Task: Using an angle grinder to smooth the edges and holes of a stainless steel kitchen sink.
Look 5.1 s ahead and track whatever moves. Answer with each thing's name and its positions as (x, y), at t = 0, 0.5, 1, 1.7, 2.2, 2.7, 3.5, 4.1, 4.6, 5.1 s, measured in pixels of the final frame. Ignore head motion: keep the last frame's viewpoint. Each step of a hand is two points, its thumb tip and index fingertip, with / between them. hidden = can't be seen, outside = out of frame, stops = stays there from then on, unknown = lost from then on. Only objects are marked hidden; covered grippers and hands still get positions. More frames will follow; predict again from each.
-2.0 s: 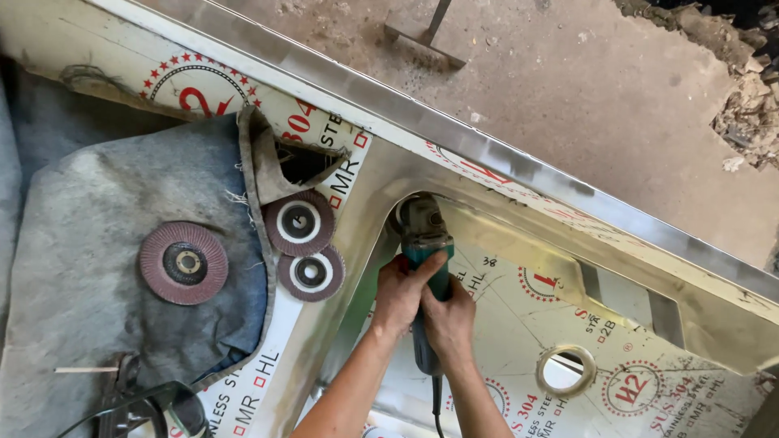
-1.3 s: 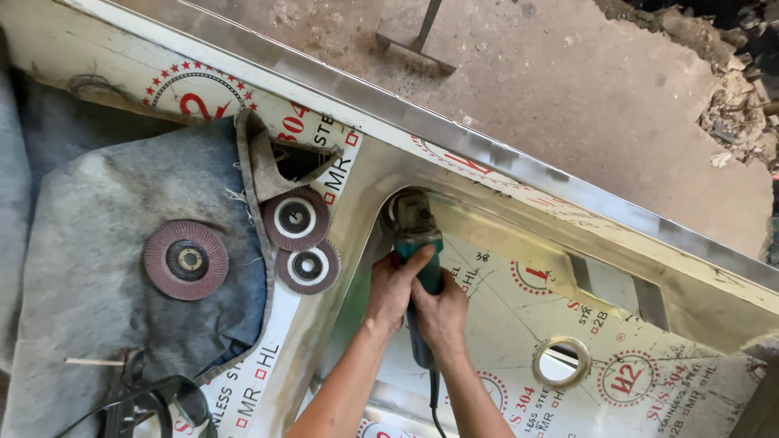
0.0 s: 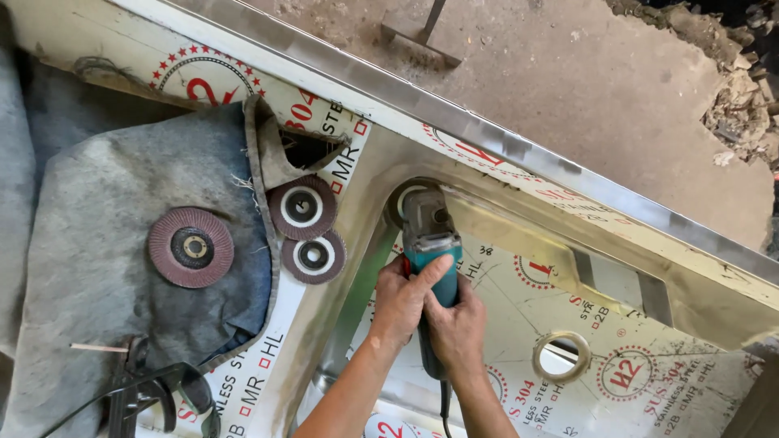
teal corded angle grinder with silver head: (433, 270) (418, 262) (424, 271) outside outside (420, 269) (413, 250) (411, 251) (409, 254) (455, 301)
left hand: (442, 262)/(441, 259) (419, 243)/(421, 245) (431, 252)/(429, 256) outside outside (431, 255)/(421, 259) (430, 237)/(410, 249) (433, 239)/(411, 246) (430, 243)/(412, 250) (466, 308)/(458, 292)
right hand: (423, 289)/(439, 280) (409, 269)/(422, 270) (416, 279)/(429, 276) outside outside (411, 273)/(426, 272) (411, 257)/(416, 257) (408, 257)/(410, 254) (405, 263)/(411, 267) (440, 322)/(462, 305)

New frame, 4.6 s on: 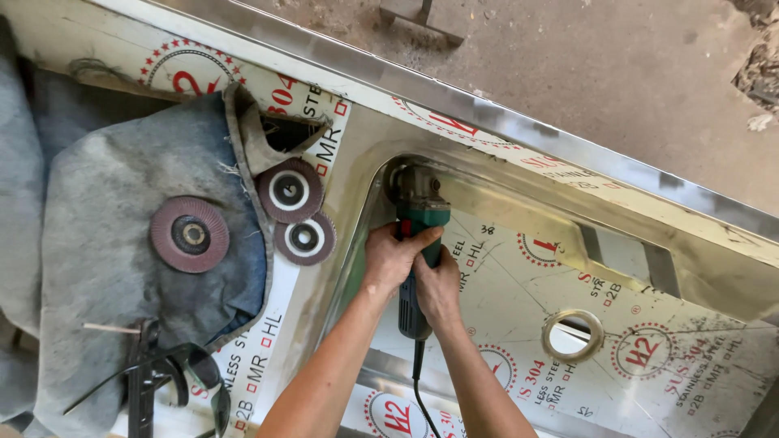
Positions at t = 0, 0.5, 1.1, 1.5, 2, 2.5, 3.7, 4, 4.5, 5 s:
teal corded angle grinder with silver head: (420, 245) (463, 288) (410, 247) (403, 239) (409, 243) (539, 333) (588, 316) (587, 304) (633, 302) (635, 300)
left hand: (439, 233)/(422, 240) (470, 295)/(465, 279) (421, 257)/(422, 245) (412, 239)/(413, 234) (421, 229)/(414, 224) (558, 335)/(542, 329) outside/(720, 175) (769, 178)/(705, 171) (749, 167)/(696, 163) (742, 166)/(693, 166)
right hand: (417, 253)/(424, 257) (448, 308)/(471, 292) (406, 281)/(440, 246) (398, 265)/(424, 240) (400, 261)/(421, 258) (520, 345)/(542, 333) (580, 311)/(582, 307) (581, 293)/(581, 292) (623, 288)/(618, 291) (626, 282)/(620, 290)

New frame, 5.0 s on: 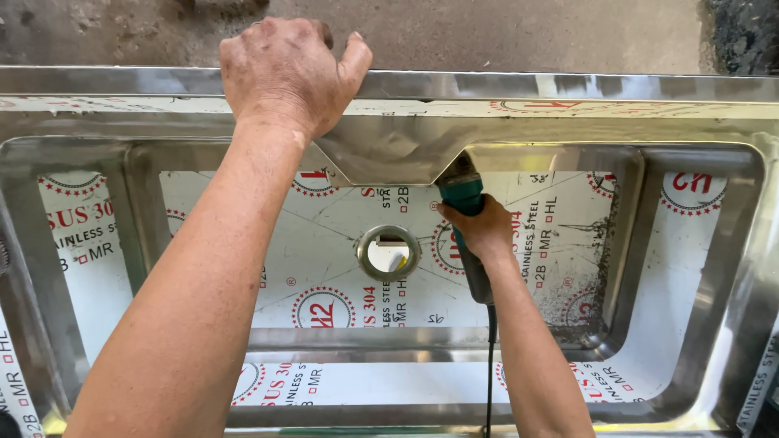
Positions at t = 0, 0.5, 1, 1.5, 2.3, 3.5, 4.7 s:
teal corded angle grinder with silver head: (469, 221) (460, 228) (444, 242) (403, 244) (396, 249) (315, 234) (330, 253)
left hand: (350, 36)/(316, 62) (350, 34)/(311, 60) (349, 32)/(313, 50) (353, 34)/(317, 56) (355, 25)/(322, 35) (347, 19)/(315, 45) (354, 32)/(326, 51)
right hand: (437, 207)/(460, 214) (432, 217)/(462, 215) (416, 235)/(439, 228) (375, 236)/(404, 232) (373, 229)/(396, 234) (292, 215)/(320, 230) (305, 240)/(337, 248)

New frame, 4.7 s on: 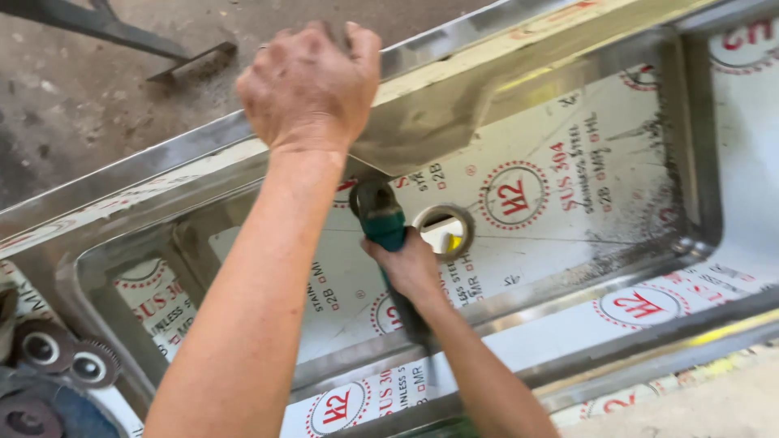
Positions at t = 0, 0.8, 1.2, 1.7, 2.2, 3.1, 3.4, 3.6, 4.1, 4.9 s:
teal corded angle grinder with silver head: (391, 248) (536, 169) (630, 138) (585, 152) (675, 116) (757, 99) (764, 98) (761, 103) outside outside
left hand: (348, 27)/(327, 57) (328, 48)/(305, 56) (322, 61)/(311, 68) (326, 46)/(311, 50) (315, 50)/(300, 63) (300, 67)/(294, 70) (311, 52)/(298, 63) (312, 49)/(301, 60) (304, 50)/(292, 59) (305, 58)/(295, 63)
right hand: (364, 244)/(395, 241) (509, 166)/(535, 158) (601, 123)/(622, 128) (560, 144)/(578, 147) (659, 89)/(670, 108) (758, 60)/(744, 84) (763, 62)/(753, 82) (766, 63)/(756, 84) outside outside

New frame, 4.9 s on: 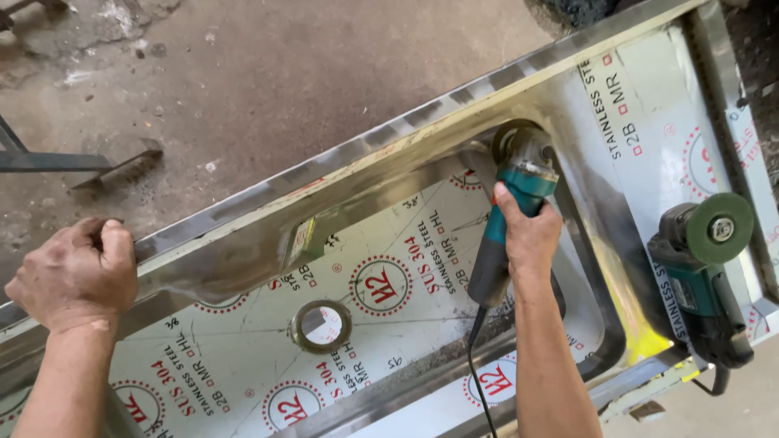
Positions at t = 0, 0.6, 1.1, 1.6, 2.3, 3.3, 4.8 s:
teal corded angle grinder with silver head: (512, 209) (494, 198) (482, 197) (516, 205) (510, 205) (510, 198) (487, 200)
left hand: (108, 231)/(110, 229) (83, 241)/(97, 243) (81, 242)/(96, 234) (93, 229)/(100, 226) (98, 227)/(103, 224) (91, 224)/(105, 229) (86, 231)/(97, 226)
right hand: (499, 186)/(513, 191) (482, 174)/(490, 185) (469, 172)/(478, 190) (504, 178)/(516, 188) (501, 182)/(511, 193) (499, 175)/(508, 185) (481, 175)/(484, 185)

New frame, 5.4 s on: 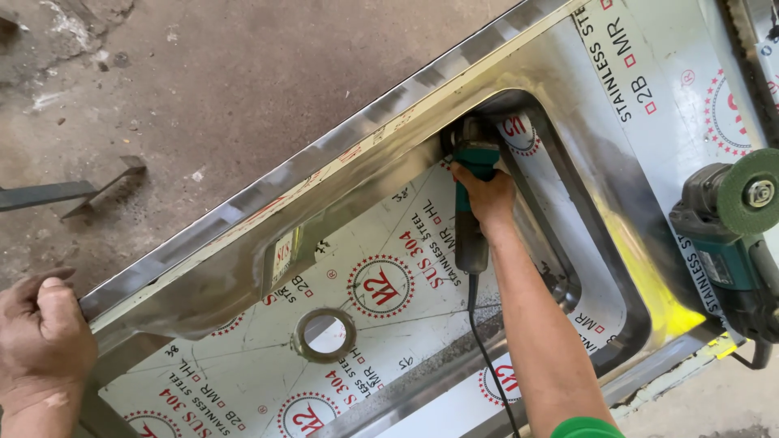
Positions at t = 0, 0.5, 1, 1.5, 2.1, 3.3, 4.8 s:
teal corded angle grinder with silver head: (472, 191) (475, 193) (456, 203) (472, 190) (468, 192) (474, 207) (469, 193)
left hand: (52, 292)/(65, 284) (54, 292)/(67, 282) (47, 292)/(66, 284) (49, 288)/(66, 281) (49, 291)/(61, 286) (59, 289)/(74, 282) (422, 106)/(360, 94)
right hand: (456, 166)/(459, 176) (454, 174)/(466, 185) (431, 186)/(446, 195) (455, 166)/(469, 164) (455, 165)/(464, 181) (466, 182)/(475, 201) (461, 166)/(460, 177)

